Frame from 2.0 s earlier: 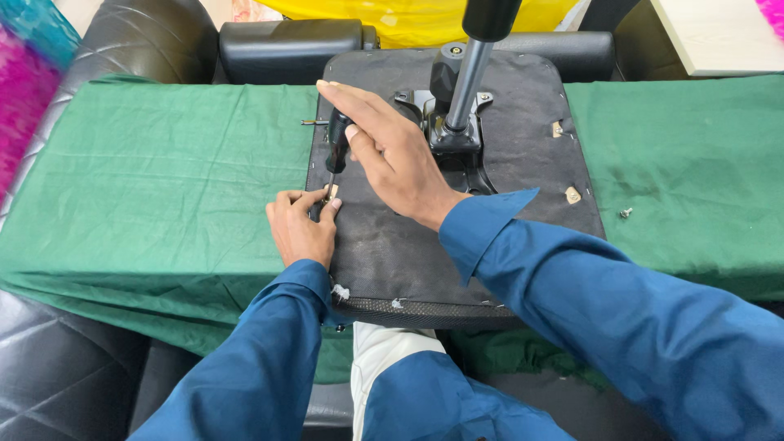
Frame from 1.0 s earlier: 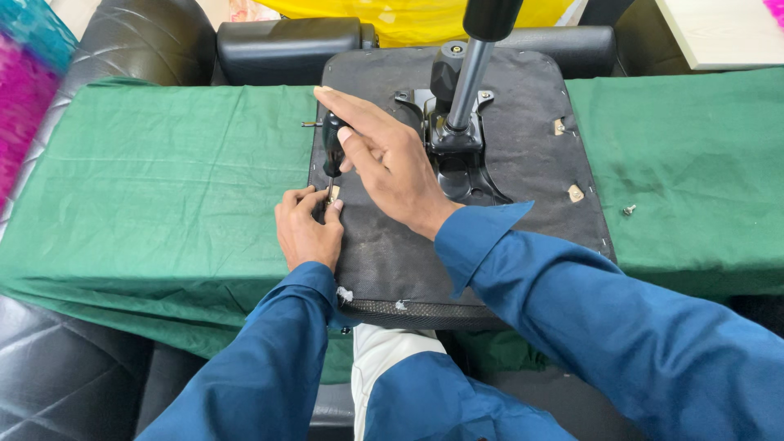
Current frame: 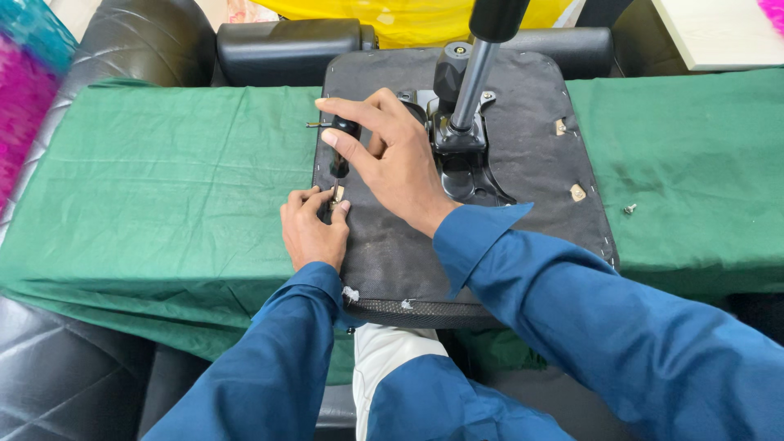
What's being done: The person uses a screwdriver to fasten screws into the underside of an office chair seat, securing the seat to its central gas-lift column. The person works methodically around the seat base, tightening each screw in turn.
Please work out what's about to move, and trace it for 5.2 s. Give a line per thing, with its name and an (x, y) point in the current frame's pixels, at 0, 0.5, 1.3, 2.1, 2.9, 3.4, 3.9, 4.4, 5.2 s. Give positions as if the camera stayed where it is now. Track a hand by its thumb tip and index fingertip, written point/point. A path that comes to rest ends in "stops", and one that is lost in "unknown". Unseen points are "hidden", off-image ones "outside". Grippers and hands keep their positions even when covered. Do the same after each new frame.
right hand: (332, 139)/(321, 102) (344, 133)/(336, 99) (358, 137)/(340, 89) (349, 137)/(340, 94) (363, 135)/(353, 91) (365, 131)/(354, 87) (355, 135)/(343, 99) (353, 141)/(342, 99) (362, 132)/(347, 82)

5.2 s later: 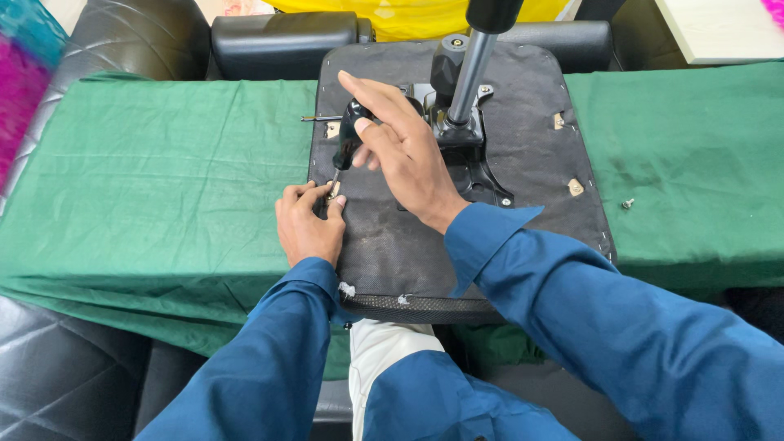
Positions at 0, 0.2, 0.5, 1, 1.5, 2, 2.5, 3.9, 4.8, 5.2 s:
black-handled screwdriver: (347, 147) (348, 146) (351, 148) (353, 148) (358, 151) (363, 154) (362, 155) (525, 165) (511, 163) (511, 163)
right hand: (357, 125)/(342, 74) (352, 130)/(341, 87) (366, 128)/(352, 72) (365, 123)/(351, 75) (369, 129)/(367, 82) (370, 138)/(366, 96) (376, 136)/(367, 96) (593, 156)/(581, 177) (574, 167)/(584, 166) (623, 211)/(628, 198)

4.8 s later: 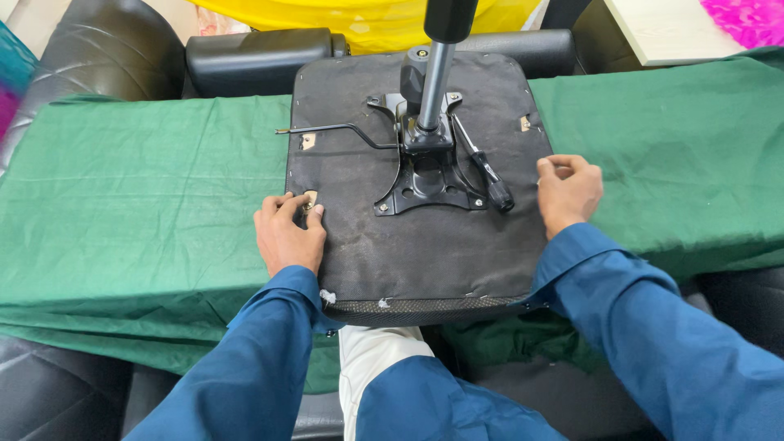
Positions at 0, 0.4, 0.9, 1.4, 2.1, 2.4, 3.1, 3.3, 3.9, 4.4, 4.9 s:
black-handled screwdriver: (483, 165) (483, 165) (483, 165) (483, 165) (479, 165) (501, 153) (358, 91) (336, 73) (325, 76) (321, 74) (331, 70)
small silver screw: hidden hidden hidden (407, 189) (304, 157) (304, 147) hidden hidden hidden hidden hidden
left hand: (317, 211)/(308, 199) (319, 213)/(308, 202) (319, 214)/(305, 200) (405, 196)/(408, 165) (315, 163)/(303, 155) (309, 151)/(299, 145) (311, 142)/(302, 131) (313, 141)/(306, 134) (315, 143)/(304, 141) (314, 142)/(303, 142) (303, 143)/(302, 130)
right hand: (542, 166)/(551, 165) (592, 207)/(597, 194) (597, 144)/(603, 140) (417, 181)/(412, 178) (484, 204)/(499, 170) (517, 152)/(533, 139) (358, 83)/(371, 40) (334, 61)/(343, 13) (319, 49)/(325, 9) (314, 46)/(321, 6) (328, 40)/(339, 3)

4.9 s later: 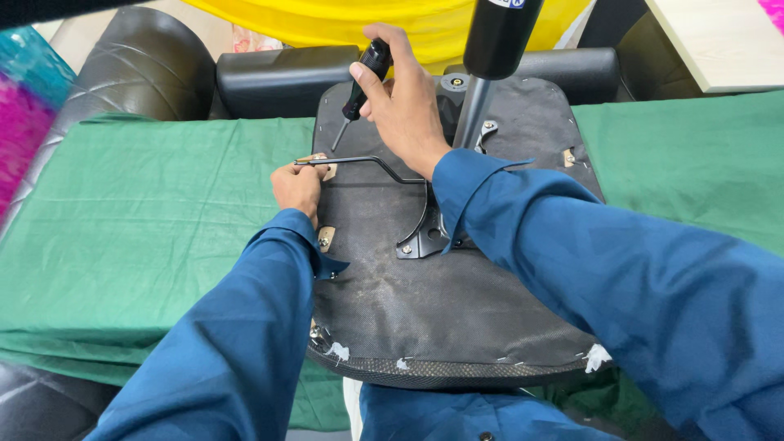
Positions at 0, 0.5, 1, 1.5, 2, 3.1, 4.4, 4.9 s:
black-handled screwdriver: (356, 100) (363, 105) (369, 104) (364, 106) (354, 103) (363, 104) (343, 106) (340, 108)
right hand: (355, 71)/(369, 31) (358, 74)/(371, 36) (366, 74)/(381, 39) (361, 74)/(378, 40) (354, 74)/(365, 41) (363, 71)/(381, 45) (337, 73)/(345, 33) (331, 77)/(338, 36)

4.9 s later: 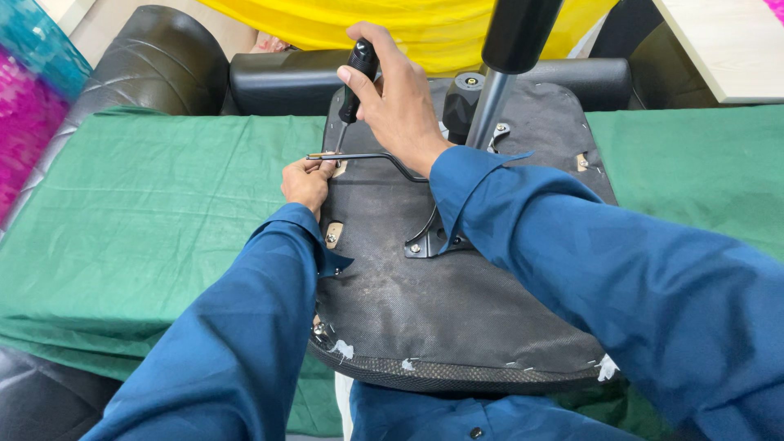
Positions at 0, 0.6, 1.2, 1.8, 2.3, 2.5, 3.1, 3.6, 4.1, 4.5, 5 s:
black-handled screwdriver: (350, 104) (343, 101) (331, 101) stops
left hand: (333, 162)/(329, 158) (331, 162)/(327, 155) (328, 162)/(327, 158) (329, 162)/(327, 158) (330, 162)/(328, 157) (329, 162)/(328, 157) (330, 163)/(327, 161) (334, 165)/(328, 163) (342, 173)/(330, 160) stops
right hand: (342, 73)/(351, 33) (335, 52)/(341, 1) (317, 63)/(305, 25) (314, 64)/(297, 22) (314, 60)/(299, 17) (318, 59)/(306, 19) (315, 51)/(298, 19) (317, 49)/(301, 20) (315, 53)/(305, 27) (310, 56)/(299, 29) (310, 57)/(294, 17)

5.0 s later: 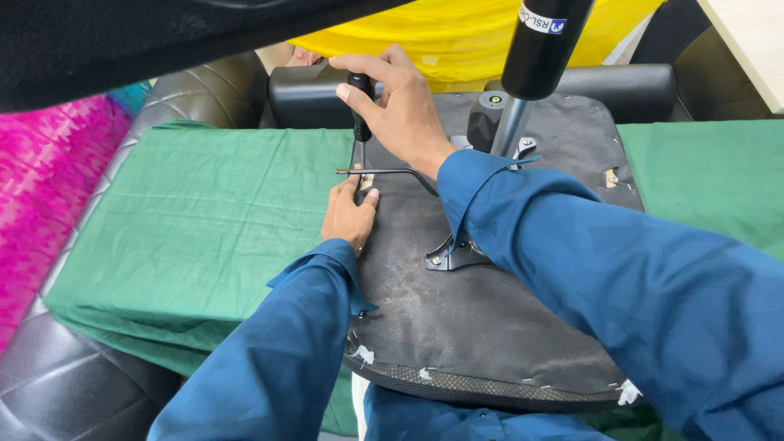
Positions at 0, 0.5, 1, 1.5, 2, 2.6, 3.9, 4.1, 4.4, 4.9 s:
right hand: (345, 89)/(331, 53) (351, 84)/(336, 50) (353, 87)/(351, 73) (345, 96)/(349, 79) (352, 88)/(347, 68) (348, 101)/(347, 83) (347, 93)/(344, 87) (343, 91)/(346, 77) (351, 99)/(351, 81) (349, 90)/(352, 74)

